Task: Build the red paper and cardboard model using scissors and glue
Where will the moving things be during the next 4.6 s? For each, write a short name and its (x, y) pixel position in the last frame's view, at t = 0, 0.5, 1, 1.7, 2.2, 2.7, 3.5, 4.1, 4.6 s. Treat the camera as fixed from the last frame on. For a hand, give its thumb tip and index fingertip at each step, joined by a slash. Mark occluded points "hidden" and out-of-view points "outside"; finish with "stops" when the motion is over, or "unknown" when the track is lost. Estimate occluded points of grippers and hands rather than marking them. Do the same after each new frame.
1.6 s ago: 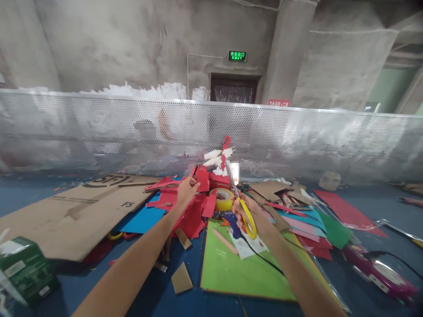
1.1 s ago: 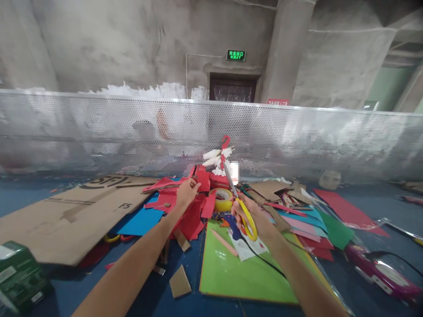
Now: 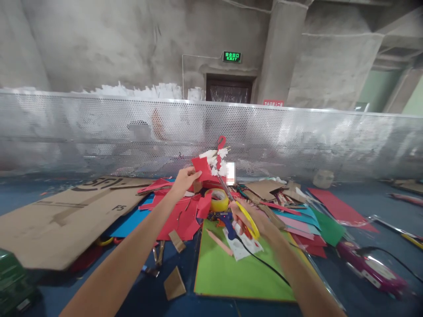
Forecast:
yellow-handled scissors: (238, 206) (243, 214) (253, 226) (249, 239) stops
small red paper piece: (202, 168) (199, 180) (200, 179) (200, 181) (199, 182) (201, 170) (198, 191) stops
red paper and cardboard model: (196, 185) (196, 185) (196, 185) (178, 172) (182, 175) (182, 164) (181, 196) (191, 192) (199, 191)
left hand: (202, 173)/(201, 175) (196, 185)/(192, 189) (198, 184)/(192, 190) (197, 185)/(192, 189) (177, 186)/(182, 175) (174, 175)/(177, 174) (168, 204)/(182, 187) (162, 207)/(186, 195) (162, 206)/(187, 194)
right hand: (227, 207)/(232, 214) (237, 213)/(243, 218) (254, 227)/(258, 222) (203, 184)/(202, 175) (201, 183)/(200, 175) (202, 170)/(202, 168) (200, 188)/(198, 185) stops

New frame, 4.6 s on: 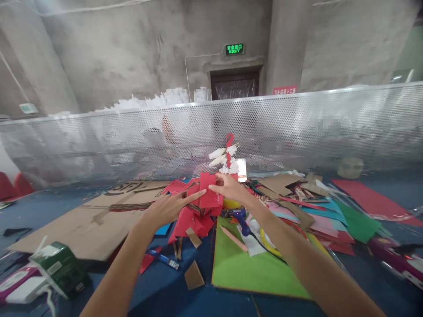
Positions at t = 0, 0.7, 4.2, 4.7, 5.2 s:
small red paper piece: (209, 190) (208, 188) hidden hidden (209, 169)
red paper and cardboard model: (194, 193) (196, 200) hidden hidden (197, 180)
pale pink pen: (233, 239) (233, 239) (218, 167) (215, 168) (230, 161)
right hand: (209, 187)/(209, 185) (214, 182)/(215, 179) (212, 172)/(210, 178) (209, 171)/(207, 175) (222, 162)/(218, 164)

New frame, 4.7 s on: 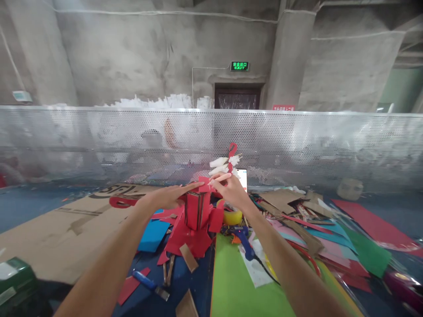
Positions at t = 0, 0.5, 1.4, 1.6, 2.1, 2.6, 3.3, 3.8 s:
small red paper piece: hidden (212, 178) (210, 167) stops
red paper and cardboard model: hidden (198, 189) (197, 176) stops
pale pink pen: (221, 178) (239, 173) (226, 190) (224, 192) (228, 186) stops
right hand: (214, 181)/(210, 185) (230, 173)/(224, 175) (222, 192)/(213, 185) (221, 192)/(212, 187) (225, 188)/(217, 181) stops

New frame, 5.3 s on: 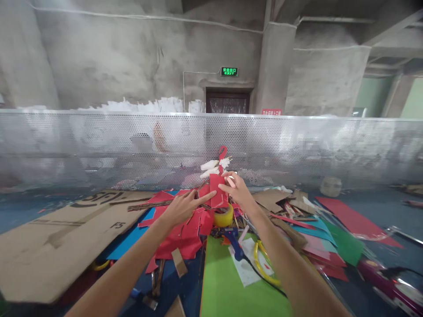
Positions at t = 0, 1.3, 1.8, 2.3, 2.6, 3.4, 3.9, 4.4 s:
right hand: (219, 186)/(222, 178) (220, 182)/(215, 186) (221, 182)/(217, 186) (226, 181)/(223, 186) (226, 181)/(225, 187) stops

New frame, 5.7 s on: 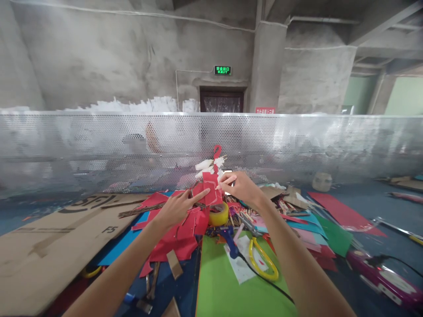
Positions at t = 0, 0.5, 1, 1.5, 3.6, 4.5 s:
small red paper piece: (212, 189) (212, 190) (212, 191) (212, 190) (208, 220) (198, 216)
red paper and cardboard model: (198, 191) (197, 190) (197, 190) (197, 191) (174, 202) (174, 202)
pale pink pen: (227, 180) (228, 180) (227, 180) (226, 182) (235, 220) (210, 274)
left hand: (183, 203)/(205, 190) (182, 203)/(205, 189) (183, 203)/(205, 189) (182, 204)/(205, 189) (214, 221)/(204, 224) (209, 217)/(204, 219)
right hand: (222, 185)/(222, 189) (222, 183)/(221, 188) (222, 183)/(220, 186) (217, 187)/(218, 183) (229, 231)/(228, 224) (260, 252)/(268, 242)

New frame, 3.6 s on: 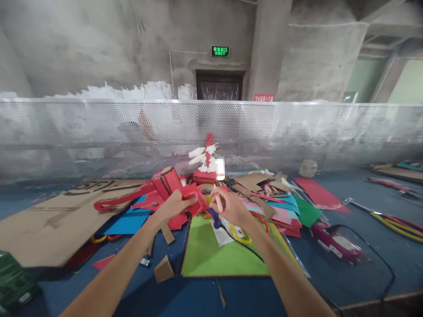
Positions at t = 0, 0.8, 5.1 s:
yellow-handled scissors: (235, 231) (235, 231) (232, 196)
small red paper piece: (194, 199) (186, 197) (183, 188)
pale pink pen: (217, 199) (195, 241) (195, 241)
left hand: (199, 199)/(191, 203) (195, 197)/(192, 199) (195, 191)/(191, 195)
right hand: (212, 207)/(211, 202) (240, 225)/(247, 218) (227, 200)/(234, 191)

